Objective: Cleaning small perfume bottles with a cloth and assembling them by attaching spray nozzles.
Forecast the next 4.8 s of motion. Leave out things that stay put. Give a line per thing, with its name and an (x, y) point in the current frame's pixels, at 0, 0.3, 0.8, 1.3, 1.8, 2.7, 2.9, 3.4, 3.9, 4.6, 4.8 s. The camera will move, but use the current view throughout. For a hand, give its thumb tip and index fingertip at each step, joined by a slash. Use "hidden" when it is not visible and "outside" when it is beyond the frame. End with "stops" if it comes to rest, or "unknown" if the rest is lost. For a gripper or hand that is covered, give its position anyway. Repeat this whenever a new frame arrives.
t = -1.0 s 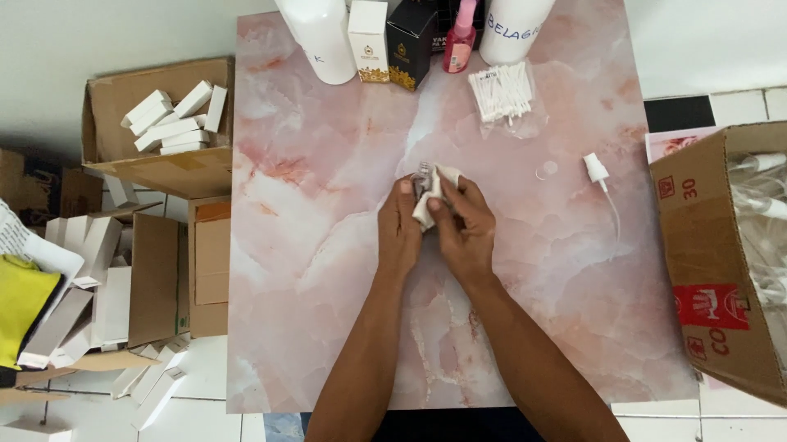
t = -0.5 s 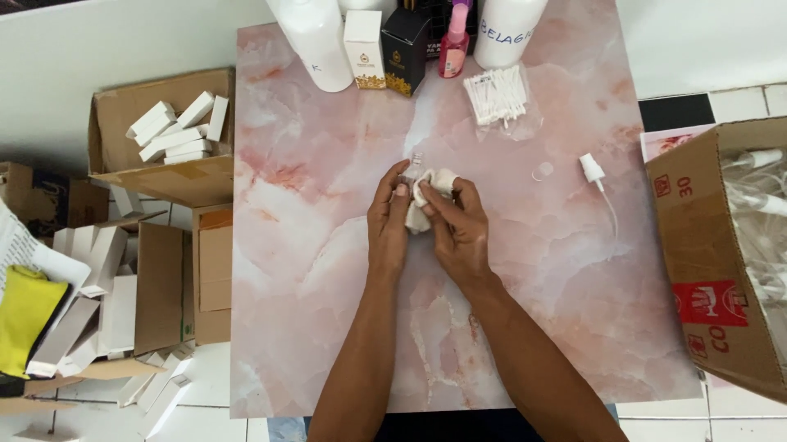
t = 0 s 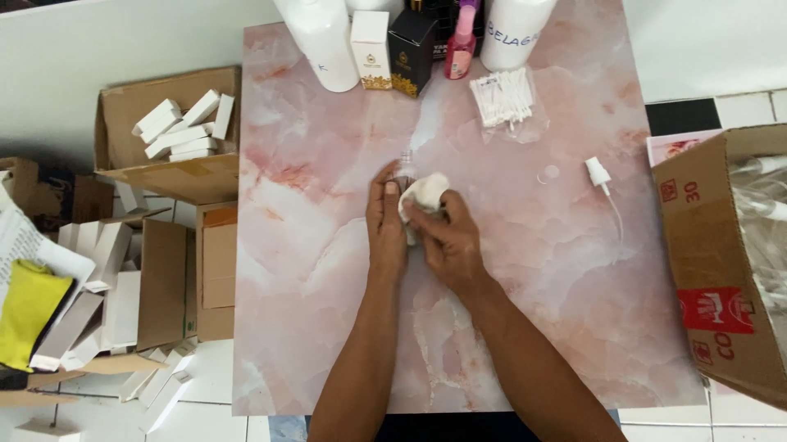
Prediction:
small clear perfume bottle: (405, 182) (421, 189) (426, 196) (422, 191) (404, 207) (417, 204) (419, 203) (419, 220) (420, 201) (418, 201) (411, 189)
white cloth: (424, 196) (439, 195) (445, 192) (441, 204) (442, 210) (460, 191) (440, 196) (438, 230) (431, 218) (432, 195) (425, 191)
left hand: (391, 185)/(399, 164) (402, 181)/(420, 173) (442, 197)/(426, 169) (427, 192)/(418, 169) (398, 186)/(407, 178) (414, 188)/(411, 173) (401, 181)/(417, 185) (397, 196)/(424, 206) (398, 186)/(408, 199) (402, 181)/(426, 204) (394, 189)/(407, 173)
right hand: (421, 217)/(409, 203) (431, 205)/(431, 184) (433, 200)/(451, 170) (462, 180)/(444, 168) (471, 177)/(478, 158) (457, 181)/(462, 173) (485, 171)/(444, 174) (444, 198)/(439, 195) (436, 193)/(430, 190) (437, 201)/(434, 173) (421, 207)/(421, 174)

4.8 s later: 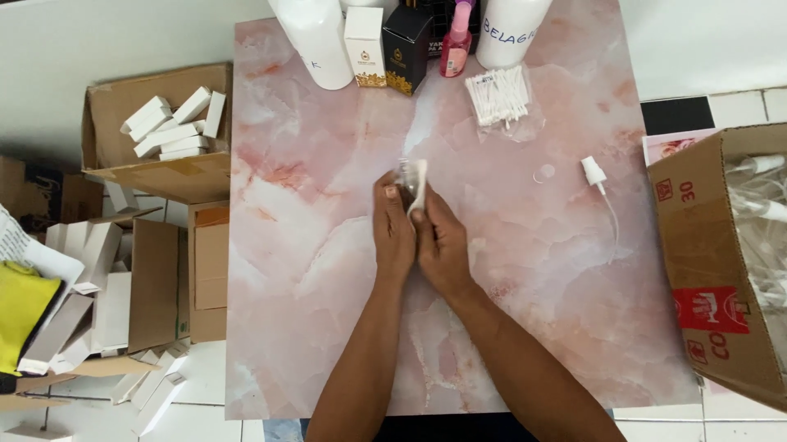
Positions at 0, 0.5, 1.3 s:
white cloth: (419, 190) (428, 221) (395, 180)
left hand: (388, 188)/(402, 171) (426, 193)/(418, 163) (390, 186)/(370, 160)
right hand: (416, 207)/(415, 173) (446, 195)/(421, 217) (400, 216)/(398, 187)

